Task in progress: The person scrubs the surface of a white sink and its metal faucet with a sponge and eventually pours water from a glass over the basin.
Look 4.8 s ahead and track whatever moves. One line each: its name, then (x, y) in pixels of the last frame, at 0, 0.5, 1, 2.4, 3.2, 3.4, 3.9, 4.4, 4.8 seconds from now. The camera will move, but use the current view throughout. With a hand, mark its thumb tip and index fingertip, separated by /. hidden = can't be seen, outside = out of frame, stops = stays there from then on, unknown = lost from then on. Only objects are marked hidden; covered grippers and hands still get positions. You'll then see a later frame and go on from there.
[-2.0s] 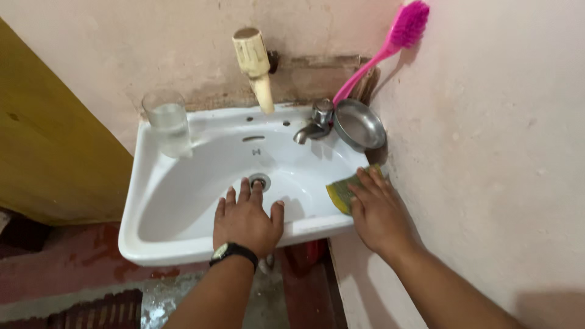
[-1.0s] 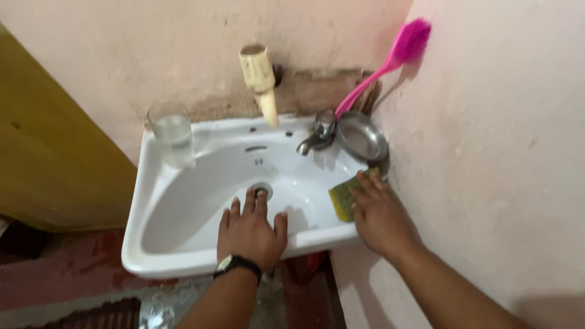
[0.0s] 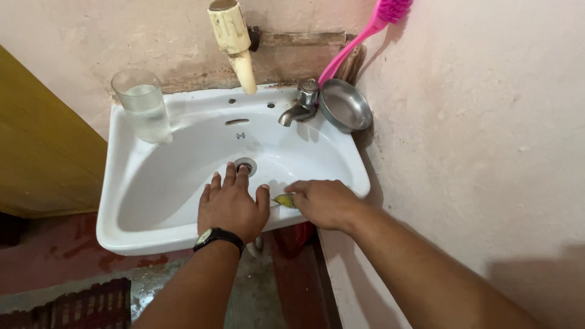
yellow-green scouring sponge: (289, 199) (287, 201) (291, 197) (305, 142) (285, 158) (270, 134) (256, 128) (241, 129) (219, 129)
left hand: (262, 188)/(240, 166) (261, 187)/(241, 168) (262, 187)/(242, 166) (258, 192)/(244, 168) (254, 188)/(238, 163) (251, 187)/(235, 161) (250, 189)/(233, 166) (226, 193)/(211, 159) (177, 205)/(154, 169)
right hand: (295, 196)/(290, 194) (293, 198)/(287, 196) (298, 191)/(298, 196) (283, 178)/(301, 144) (273, 188)/(284, 165) (266, 174)/(271, 141) (265, 161)/(259, 132) (238, 167)/(240, 133) (211, 170)/(217, 132)

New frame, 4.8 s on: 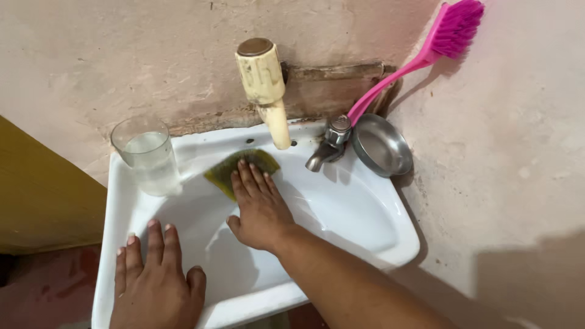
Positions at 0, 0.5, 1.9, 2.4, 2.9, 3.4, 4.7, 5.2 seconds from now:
yellow-green scouring sponge: (240, 171) (219, 168) (249, 164) (219, 188) (182, 217) hidden (264, 280) (259, 283)
left hand: (192, 267)/(166, 222) (202, 270)/(168, 229) (197, 262)/(167, 227) (190, 261)/(167, 229) (181, 255)/(163, 226) (165, 259)/(166, 230) (213, 266)/(203, 236) (216, 262)/(202, 228)
right hand: (231, 221)/(238, 174) (212, 205)/(211, 167) (236, 200)/(240, 158) (212, 211)/(230, 172) (187, 237)/(180, 230) (171, 305)/(186, 298) (283, 275)/(279, 272) (274, 276)/(271, 274)

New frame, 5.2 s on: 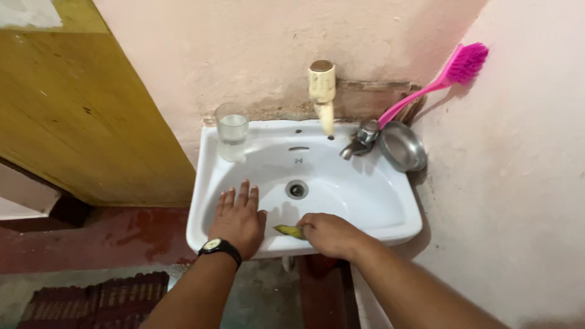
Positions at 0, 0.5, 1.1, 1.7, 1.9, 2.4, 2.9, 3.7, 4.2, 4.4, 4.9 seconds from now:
yellow-green scouring sponge: (292, 231) (300, 231) (291, 233) (283, 234) (284, 232) (284, 233) (284, 224) (280, 222) (274, 216) (276, 217) (274, 209)
left hand: (262, 210)/(253, 186) (269, 211)/(251, 188) (262, 211)/(250, 191) (261, 215)/(253, 191) (264, 216)/(257, 193) (276, 210)/(263, 189) (278, 207)/(273, 185) (275, 201)/(272, 189) (275, 185)/(269, 184) (274, 185)/(270, 182) (273, 179)/(267, 179)
right hand: (306, 226)/(301, 228) (312, 227)/(310, 232) (307, 230)/(304, 232) (294, 230)/(293, 235) (297, 225)/(300, 233) (291, 229)/(292, 233) (287, 220)/(292, 227) (283, 223)/(286, 226) (285, 217)/(281, 217) (284, 217)/(279, 214) (284, 211)/(286, 211)

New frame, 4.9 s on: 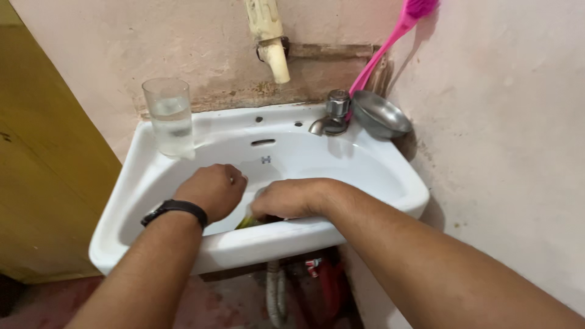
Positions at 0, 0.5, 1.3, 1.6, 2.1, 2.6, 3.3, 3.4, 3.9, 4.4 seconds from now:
yellow-green scouring sponge: (250, 219) (271, 226) (299, 216) (297, 217) (318, 212) (355, 195) (374, 172) (372, 170) (370, 167) (363, 163)
left hand: (242, 179)/(238, 185) (250, 169)/(246, 176) (264, 181)/(252, 181) (268, 181)/(252, 167) (269, 183)/(256, 163) (275, 183)/(265, 159) (285, 184)/(269, 160) stops
right hand: (262, 218)/(266, 222) (288, 223)/(267, 211) (318, 208)/(307, 196) (314, 215)/(304, 198) (338, 212)/(325, 194) (372, 196)/(365, 178) (366, 193)/(372, 164) (370, 195)/(371, 160) (364, 189)/(373, 152) (360, 184)/(364, 150)

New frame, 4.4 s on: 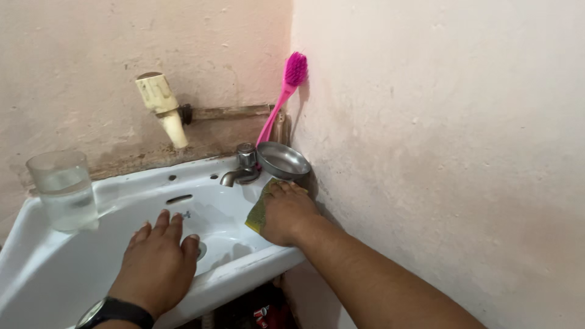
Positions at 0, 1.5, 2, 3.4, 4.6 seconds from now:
yellow-green scouring sponge: (268, 205) (231, 211) (221, 201) (200, 191) (208, 185)
left hand: (193, 239)/(177, 215) (170, 235)/(157, 212) (173, 236)/(162, 215) (173, 246)/(163, 226) (169, 244)/(159, 232)
right hand: (266, 224)/(269, 192) (236, 245)/(239, 212) (234, 226)/(231, 198) (203, 207)/(197, 183) (206, 210)/(201, 183)

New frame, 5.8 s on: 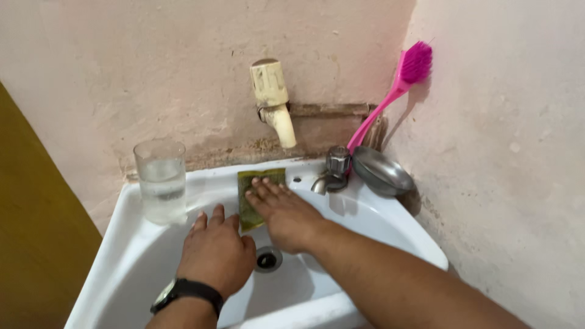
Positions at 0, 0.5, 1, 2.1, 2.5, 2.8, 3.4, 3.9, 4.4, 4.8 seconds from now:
yellow-green scouring sponge: (259, 195) (252, 195) (235, 194) (230, 196) (236, 197) (232, 202) (180, 251) (145, 241) (141, 249) (121, 302)
left hand: (244, 238)/(234, 216) (238, 234)/(225, 214) (243, 234)/(218, 220) (230, 237)/(209, 226) (215, 235)/(196, 226) (182, 254)/(166, 236) (149, 276)/(139, 248) (117, 259)/(117, 251) (86, 261)/(111, 240) (66, 277)/(108, 244)
right hand: (279, 217)/(250, 187) (273, 225)/(247, 193) (255, 231)/(226, 192) (246, 236)/(222, 192) (247, 230)/(230, 192) (244, 228)/(230, 197) (182, 268)/(173, 260) (141, 283)/(131, 252) (128, 292)/(116, 273) (147, 325)/(126, 291)

